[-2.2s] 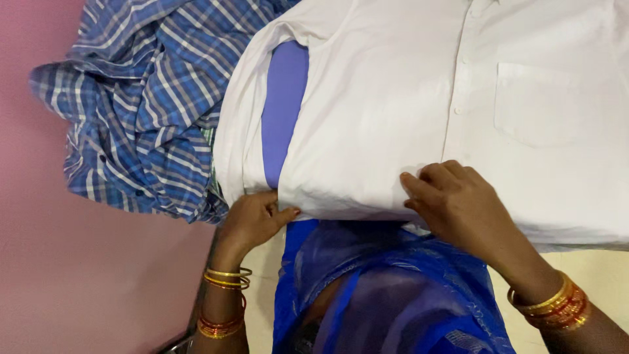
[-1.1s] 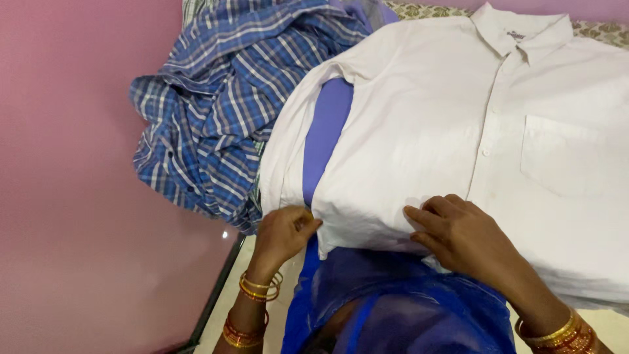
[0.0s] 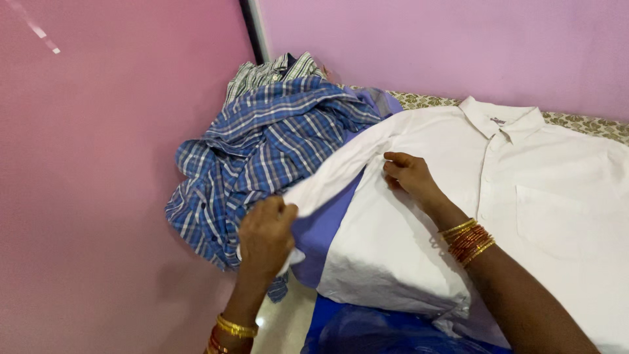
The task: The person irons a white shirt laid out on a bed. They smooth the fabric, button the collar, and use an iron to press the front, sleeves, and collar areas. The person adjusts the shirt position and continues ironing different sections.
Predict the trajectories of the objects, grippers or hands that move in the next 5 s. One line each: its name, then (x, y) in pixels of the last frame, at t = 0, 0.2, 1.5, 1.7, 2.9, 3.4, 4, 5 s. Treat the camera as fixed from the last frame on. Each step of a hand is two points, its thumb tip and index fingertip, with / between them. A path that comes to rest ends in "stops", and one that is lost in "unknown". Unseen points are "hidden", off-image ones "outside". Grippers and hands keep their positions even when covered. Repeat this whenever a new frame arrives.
white long-sleeved shirt: (479, 211) (474, 204) (484, 205) (486, 206) (482, 196) (479, 194) (471, 202) (471, 199)
left hand: (292, 224)/(297, 215) (333, 267)/(329, 253) (327, 163)/(323, 168) (325, 149)/(323, 152) (237, 193)/(239, 187) (251, 235)/(248, 213) (334, 319)/(338, 308) (364, 143)/(358, 148)
right hand: (387, 166)/(383, 159) (395, 157)/(388, 154) (396, 163)/(386, 163) (405, 150)/(392, 153) (394, 112)/(401, 125) (408, 113)/(404, 119) (413, 113)/(410, 115) (417, 115)/(416, 114)

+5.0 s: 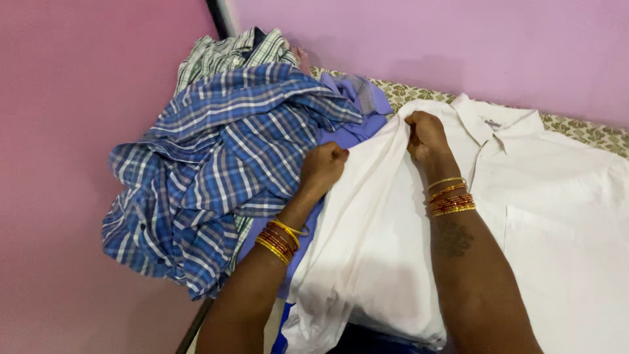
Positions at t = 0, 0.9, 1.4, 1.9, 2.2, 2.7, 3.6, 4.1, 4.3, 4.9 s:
white long-sleeved shirt: (467, 218) (476, 225) (474, 241) (479, 244) (480, 240) (477, 229) (475, 232) (481, 231) (485, 236) (489, 229)
left hand: (348, 152)/(342, 157) (346, 157)/(340, 160) (345, 159)/(341, 160) (351, 151)/(346, 142) (399, 123)/(394, 107) (420, 89)/(422, 88) (390, 182)/(394, 169) (391, 210)/(403, 205) (387, 222)/(399, 216) (428, 243)/(435, 244)
right hand: (410, 117)/(409, 116) (402, 200)/(404, 196) (335, 343)/(330, 336) outside outside outside/(416, 350) outside outside outside outside

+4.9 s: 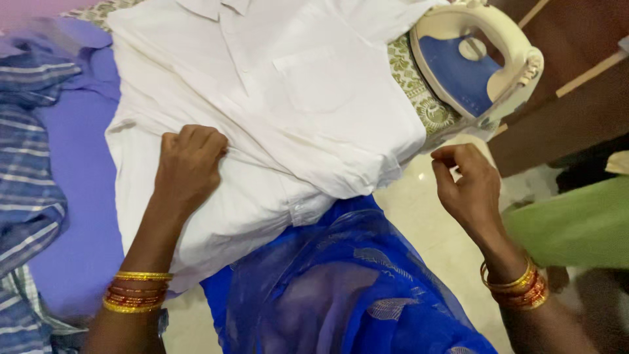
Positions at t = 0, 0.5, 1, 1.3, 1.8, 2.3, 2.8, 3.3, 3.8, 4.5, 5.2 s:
white long-sleeved shirt: (251, 98) (254, 93) (244, 106) (254, 108) (250, 114) (255, 107) (252, 111) (251, 104) (251, 104) (251, 104) (234, 110)
blue and cream iron: (472, 61) (472, 61) (472, 61) (472, 61) (472, 61) (472, 61) (472, 61) (472, 61) (461, 54) (254, 126) (173, 60)
left hand: (220, 151)/(224, 147) (214, 150)/(218, 146) (183, 185)/(189, 178) (171, 187)/(174, 183) (171, 190)/(173, 193) (167, 176)/(163, 158) (192, 94)/(178, 73) (192, 87)/(176, 62) (276, 184)/(259, 144) (148, 131)/(134, 118) (111, 138)/(104, 114)
right hand: (434, 163)/(435, 155) (390, 187)/(387, 184) (491, 179)/(468, 172) (461, 245)/(463, 242) (386, 236)/(390, 203) (381, 210)/(384, 213) (290, 223)/(272, 179) (486, 28)/outside (456, 13)/outside (256, 112)/(229, 73) (147, 30)/outside

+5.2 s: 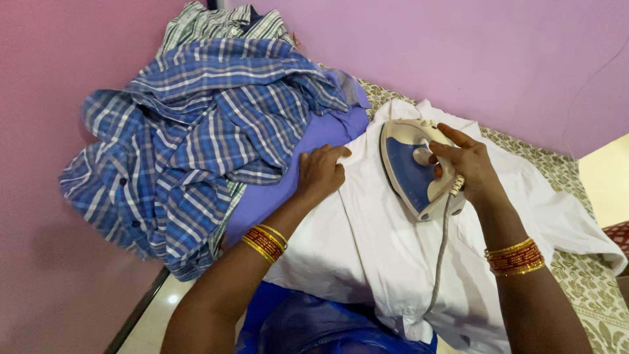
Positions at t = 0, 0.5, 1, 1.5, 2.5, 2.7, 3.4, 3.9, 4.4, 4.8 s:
white long-sleeved shirt: (418, 216) (421, 220) (422, 218) (429, 213) (429, 213) (429, 213) (429, 213) (429, 213) (439, 215) (439, 208)
blue and cream iron: (418, 165) (420, 161) (420, 163) (413, 170) (413, 160) (412, 169) (416, 158) (424, 202) (428, 274) (398, 214)
left hand: (337, 167)/(347, 154) (354, 145)/(336, 140) (341, 145)/(336, 145) (350, 147)/(347, 140) (345, 150)/(337, 149) (342, 150)/(336, 151) (337, 150)/(332, 150) (341, 149)/(334, 150) (339, 157)/(332, 157) (337, 153)/(333, 151)
right hand: (433, 148)/(438, 128) (432, 145)/(437, 125) (434, 146)/(437, 126) (431, 159)/(430, 132) (429, 146)/(432, 125) (429, 149)/(430, 130) (427, 142)/(434, 122) (441, 183)/(445, 162) (449, 270)/(444, 234) (415, 205)/(411, 175)

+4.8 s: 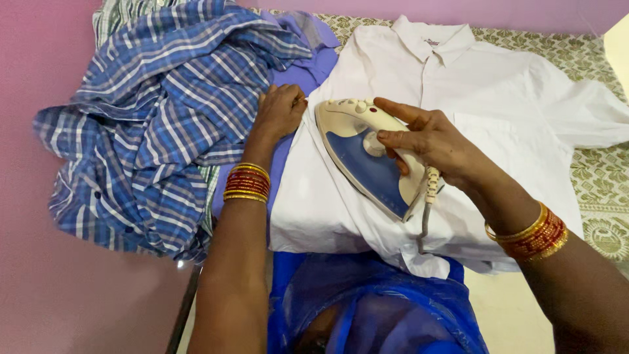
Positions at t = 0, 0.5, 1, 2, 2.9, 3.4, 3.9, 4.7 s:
white long-sleeved shirt: (418, 136) (415, 153) (425, 142) (423, 140) (415, 149) (428, 151) (424, 154) (426, 148)
blue and cream iron: (371, 154) (376, 235) (407, 193) (426, 135) (541, 210) (592, 191) stops
left hand: (304, 103)/(300, 102) (304, 112)/(299, 111) (307, 106)/(302, 104) (305, 107)/(300, 106) (301, 110)/(296, 107) (390, 244)/(398, 211) (410, 271)/(405, 266) (327, 205)/(331, 206)
right hand: (384, 141)/(377, 108) (404, 242)/(389, 195) (392, 187)/(386, 140) (421, 118)/(431, 88) (549, 197)/(558, 164) (584, 168)/(623, 142) (413, 263)/(432, 268) (361, 253)/(337, 230)

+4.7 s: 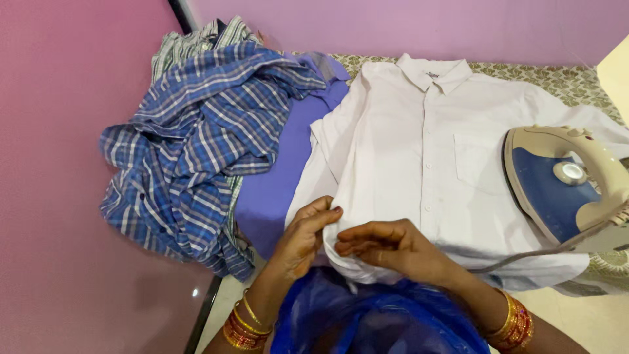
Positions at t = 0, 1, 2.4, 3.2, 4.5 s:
white long-sleeved shirt: (423, 162) (411, 152) (406, 151) (406, 158) (408, 153)
left hand: (337, 210)/(341, 212) (208, 175)/(210, 161) (146, 220)/(133, 201) (230, 279)/(225, 258) (262, 182)/(256, 188)
right hand: (367, 253)/(346, 233) (359, 82)/(355, 71) (371, 69)/(366, 74) (353, 69)/(368, 53) (377, 77)/(381, 65)

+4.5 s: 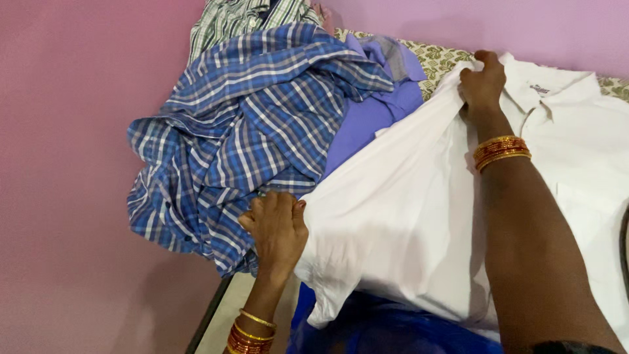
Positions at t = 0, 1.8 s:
white long-sleeved shirt: (496, 197) (513, 239)
left hand: (304, 204)/(296, 208) (359, 310)/(358, 267)

